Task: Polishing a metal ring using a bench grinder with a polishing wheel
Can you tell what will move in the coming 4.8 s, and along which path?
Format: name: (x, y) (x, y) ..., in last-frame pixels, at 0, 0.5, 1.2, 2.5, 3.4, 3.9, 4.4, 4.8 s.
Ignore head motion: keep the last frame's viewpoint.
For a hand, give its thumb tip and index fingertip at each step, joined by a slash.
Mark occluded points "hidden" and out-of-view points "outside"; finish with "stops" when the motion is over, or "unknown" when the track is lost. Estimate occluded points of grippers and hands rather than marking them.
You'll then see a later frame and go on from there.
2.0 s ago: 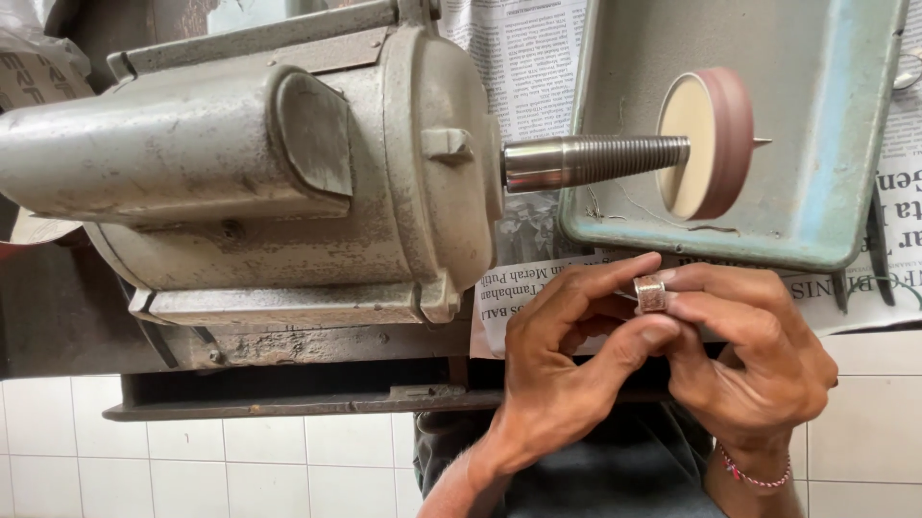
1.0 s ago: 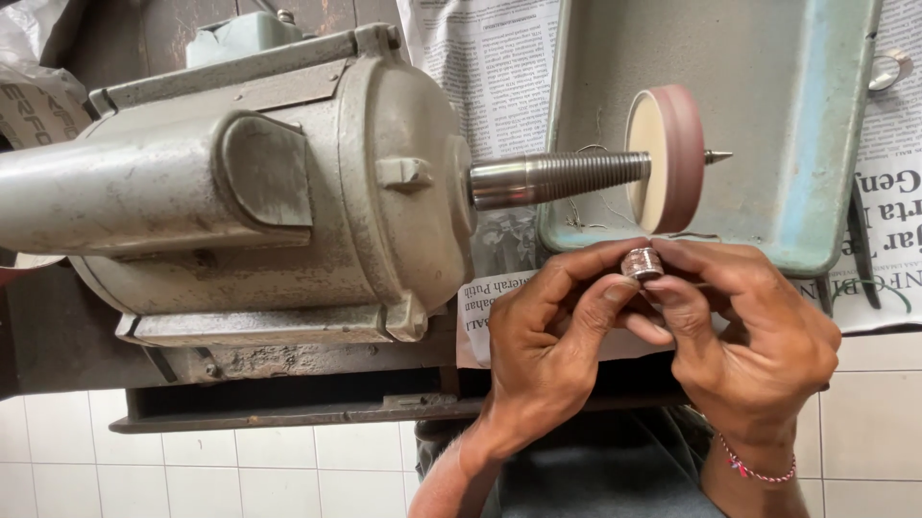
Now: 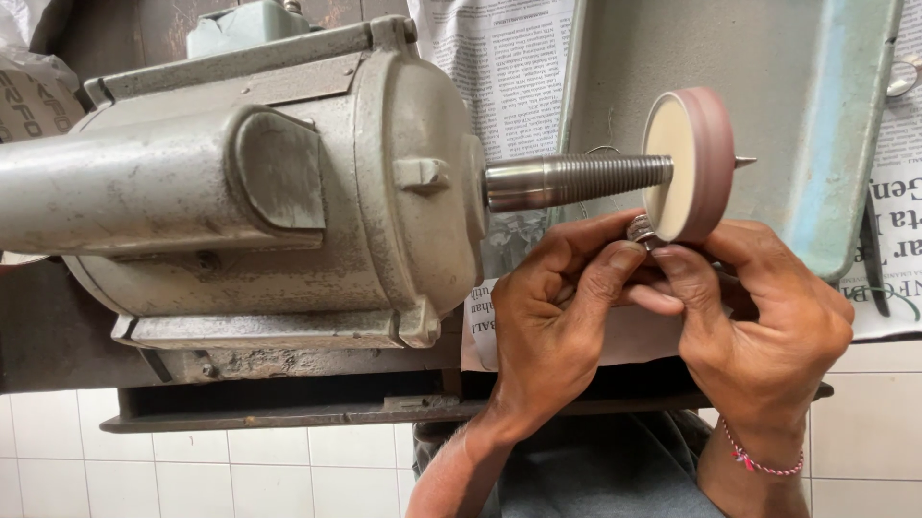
patterned silver ring: (644, 230) (642, 226) (792, 233) hidden hidden hidden hidden hidden
wide silver band ring: (902, 78) (902, 78) (902, 78) (902, 78) (902, 78) (902, 78) (902, 78) outside
blue-green plastic tray: (728, 112) (728, 112) (728, 112) (728, 112) (728, 112) (728, 112) (728, 112) (728, 90)
left hand: (624, 250)/(634, 215) (627, 246)/(630, 210) (617, 342)/(625, 317) (613, 356)/(627, 333) (607, 358)/(620, 340) (604, 357)/(620, 339) (603, 360)/(618, 343) (646, 289)/(651, 251)
right hand: (679, 232)/(680, 242) (677, 229)/(680, 238) (780, 257)/(827, 231) unknown

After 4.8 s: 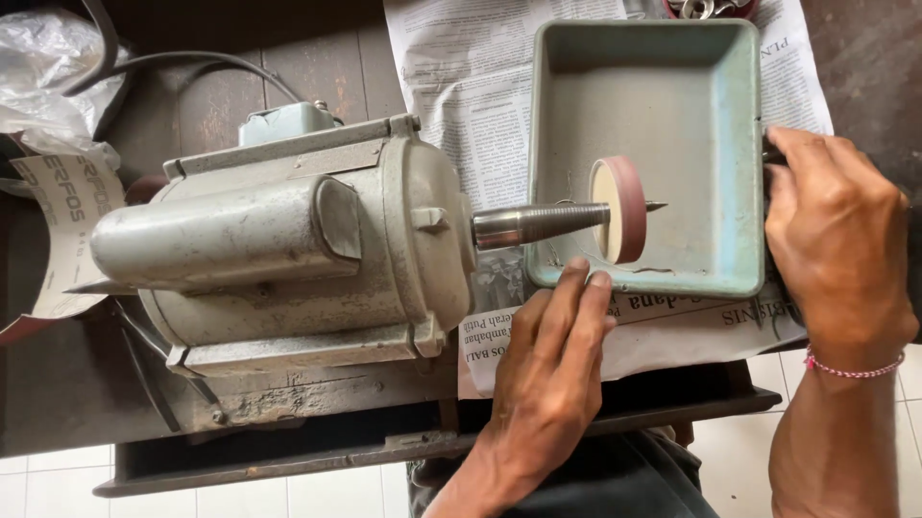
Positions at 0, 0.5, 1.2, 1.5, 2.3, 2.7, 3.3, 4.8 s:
wide silver band ring: (793, 147) (823, 158) (762, 259) (721, 282) (672, 312) (676, 311) (649, 313) (613, 263)
blue-green plastic tray: (645, 158) (614, 183) (607, 193) (599, 187) (601, 172) stops
left hand: (603, 315)/(601, 281) (599, 340)/(602, 318) (595, 351)/(593, 333) (598, 351)/(592, 331) (660, 330)/(658, 307) (673, 330)/(656, 300) (652, 330)/(639, 287) (615, 270)/(616, 248)
right hand: (781, 176)/(771, 127) (845, 153)/(851, 129) (763, 266)/(797, 257) (713, 293)/(792, 272) (696, 318)/(690, 292) (708, 313)/(684, 293) (671, 328)/(669, 299) (643, 267)/(627, 261)

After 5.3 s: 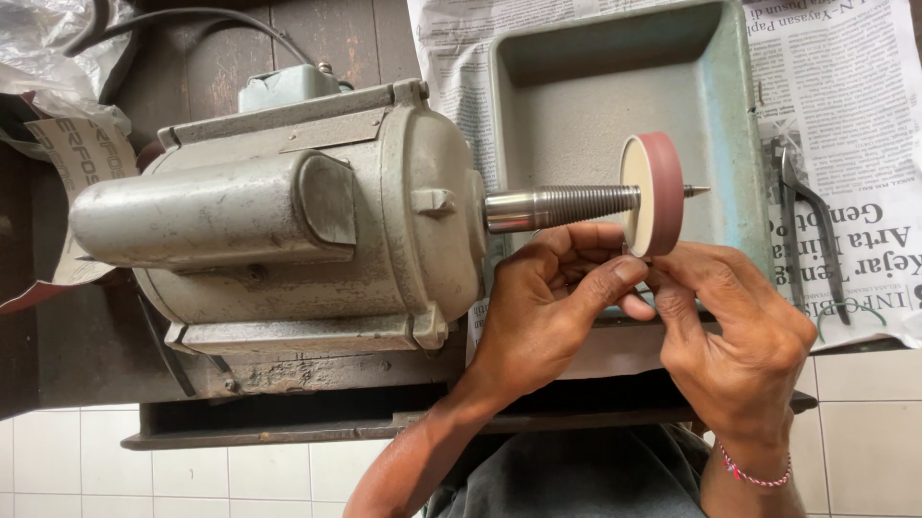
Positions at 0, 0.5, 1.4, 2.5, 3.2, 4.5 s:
left hand: (640, 262)/(650, 237) (640, 288)/(631, 255) (645, 265)/(652, 246) (645, 265)/(651, 243) (648, 269)/(654, 244) (648, 280)/(647, 253)

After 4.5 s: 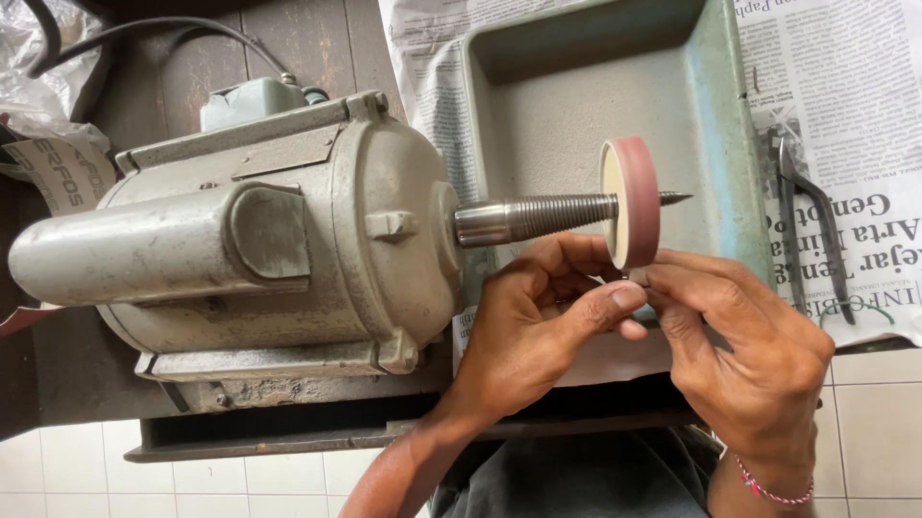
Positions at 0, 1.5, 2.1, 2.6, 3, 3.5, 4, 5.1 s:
left hand: (631, 292)/(631, 260) (638, 325)/(619, 278) (631, 286)/(622, 253) (633, 276)/(633, 252) (638, 268)/(640, 251) (632, 284)/(620, 255) (633, 278)/(621, 248) (625, 288)/(613, 256)
right hand: (668, 274)/(641, 277) (661, 302)/(655, 300) (661, 270)/(642, 269) (663, 261)/(638, 264) (656, 253)/(636, 259) (665, 267)/(637, 271) (666, 264)/(643, 264) (654, 270)/(637, 275)

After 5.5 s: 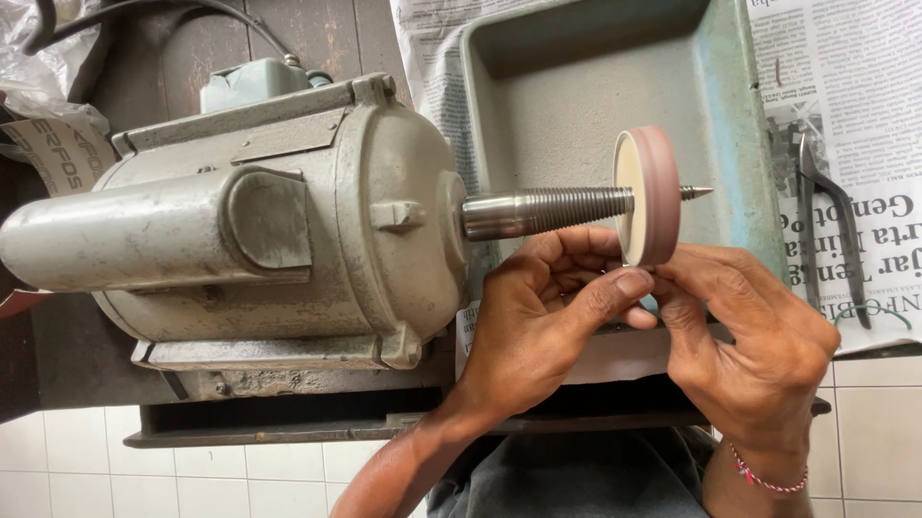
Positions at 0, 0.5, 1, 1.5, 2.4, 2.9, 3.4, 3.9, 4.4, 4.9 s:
left hand: (639, 276)/(630, 249) (641, 276)/(641, 251) (643, 276)/(635, 252) (637, 316)/(626, 271) (642, 285)/(625, 252) (641, 277)/(630, 254) (642, 276)/(628, 253) (646, 267)/(644, 253) (633, 295)/(622, 254) (634, 276)/(631, 245)
right hand: (673, 262)/(648, 262) (673, 263)/(647, 265) (668, 258)/(651, 263) (667, 295)/(651, 288) (673, 268)/(654, 273) (669, 263)/(651, 265) (673, 260)/(651, 266) (674, 257)/(653, 259) (667, 272)/(646, 277) (676, 263)/(651, 266)

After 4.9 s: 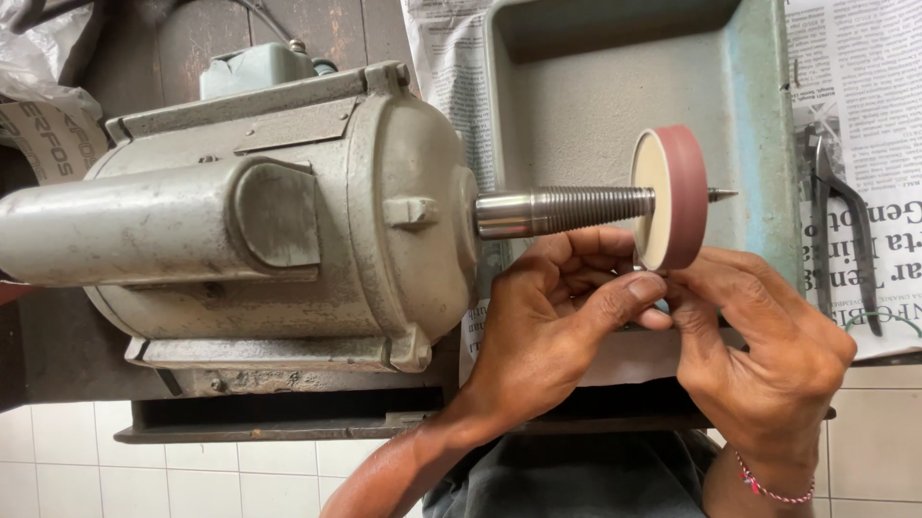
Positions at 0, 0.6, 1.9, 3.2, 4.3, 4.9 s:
wide silver band ring: (645, 269) (645, 269) (642, 293) (651, 284) (643, 257) (641, 255)
left hand: (652, 280)/(647, 247) (656, 279)/(652, 247) (633, 329)/(630, 278) (650, 312)/(640, 264) (655, 275)/(646, 241) (657, 275)/(655, 240)
right hand: (692, 267)/(667, 270) (696, 269)/(668, 269) (669, 300)/(658, 293) (683, 296)/(667, 289) (695, 264)/(667, 266) (694, 265)/(669, 264)

